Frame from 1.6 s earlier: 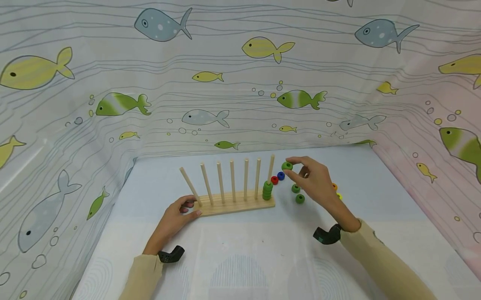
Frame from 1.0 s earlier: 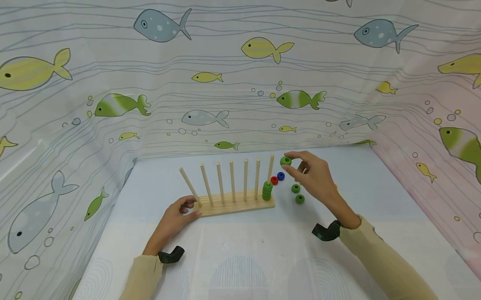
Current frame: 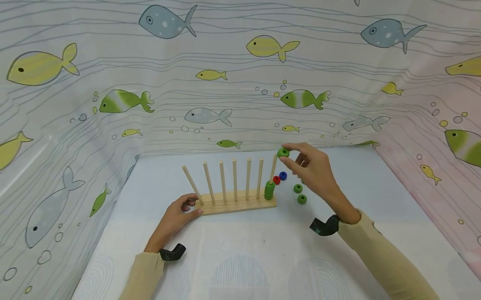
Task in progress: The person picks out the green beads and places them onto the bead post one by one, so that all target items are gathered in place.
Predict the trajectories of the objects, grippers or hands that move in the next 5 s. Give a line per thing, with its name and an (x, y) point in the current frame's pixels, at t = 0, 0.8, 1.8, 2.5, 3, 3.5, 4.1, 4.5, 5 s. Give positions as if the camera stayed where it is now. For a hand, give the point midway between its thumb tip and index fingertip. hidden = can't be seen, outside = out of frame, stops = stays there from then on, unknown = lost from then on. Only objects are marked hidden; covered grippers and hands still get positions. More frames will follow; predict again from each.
green bead: (283, 153) (278, 153) (271, 181) stops
right hand: (278, 154) (273, 154) (279, 165) (287, 182) (292, 193) (295, 198) (298, 199) stops

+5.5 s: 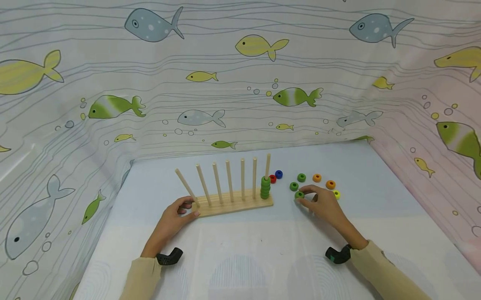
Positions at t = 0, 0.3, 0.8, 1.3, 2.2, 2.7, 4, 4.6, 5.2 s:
green bead: (299, 196) (299, 194) (298, 191) (297, 191) (295, 189) (293, 188) (284, 179) (281, 172) (280, 164)
right hand: (296, 197) (295, 196) (295, 193) (293, 192) (290, 191) (288, 189) (279, 180) (277, 174) (275, 165)

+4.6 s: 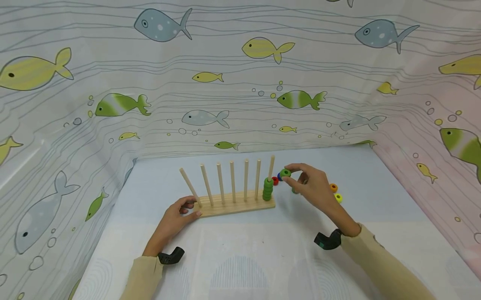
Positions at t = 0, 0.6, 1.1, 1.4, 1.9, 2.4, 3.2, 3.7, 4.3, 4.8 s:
green bead: (285, 174) (283, 165) (282, 158) (281, 155) (276, 155) (274, 155) (269, 177) stops
right hand: (280, 175) (279, 167) (278, 160) (277, 156) (272, 155) (271, 155) (281, 165) (288, 173) (294, 181) (293, 186)

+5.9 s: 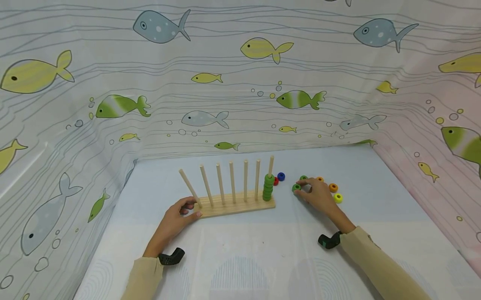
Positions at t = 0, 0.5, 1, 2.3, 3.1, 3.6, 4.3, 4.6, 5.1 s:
green bead: (296, 188) (297, 187) (297, 187) (294, 182) (291, 176) (290, 174) (289, 170) (287, 168) (284, 164)
right hand: (292, 189) (293, 187) (293, 188) (289, 184) (287, 177) (285, 174) (284, 171) (283, 169) (279, 165)

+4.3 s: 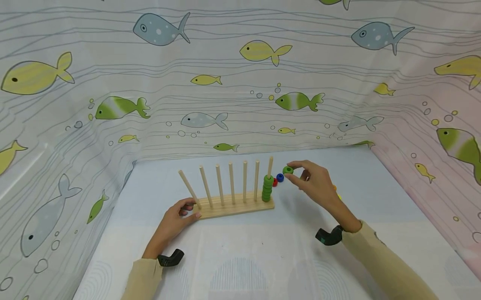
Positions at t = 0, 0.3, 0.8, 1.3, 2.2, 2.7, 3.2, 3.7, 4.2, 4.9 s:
green bead: (288, 171) (286, 169) (283, 165) (282, 161) (276, 155) (274, 156) (268, 174) stops
right hand: (283, 172) (282, 170) (278, 166) (277, 162) (272, 155) (269, 157) (269, 158) (279, 163) (289, 167) (295, 173)

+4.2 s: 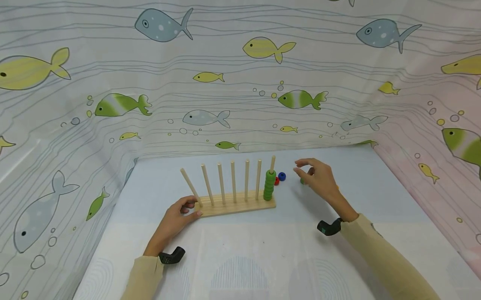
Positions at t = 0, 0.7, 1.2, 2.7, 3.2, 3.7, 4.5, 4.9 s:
right hand: (291, 167) (297, 172) (299, 175) (299, 181) (297, 180) (295, 180) (293, 179) (292, 177)

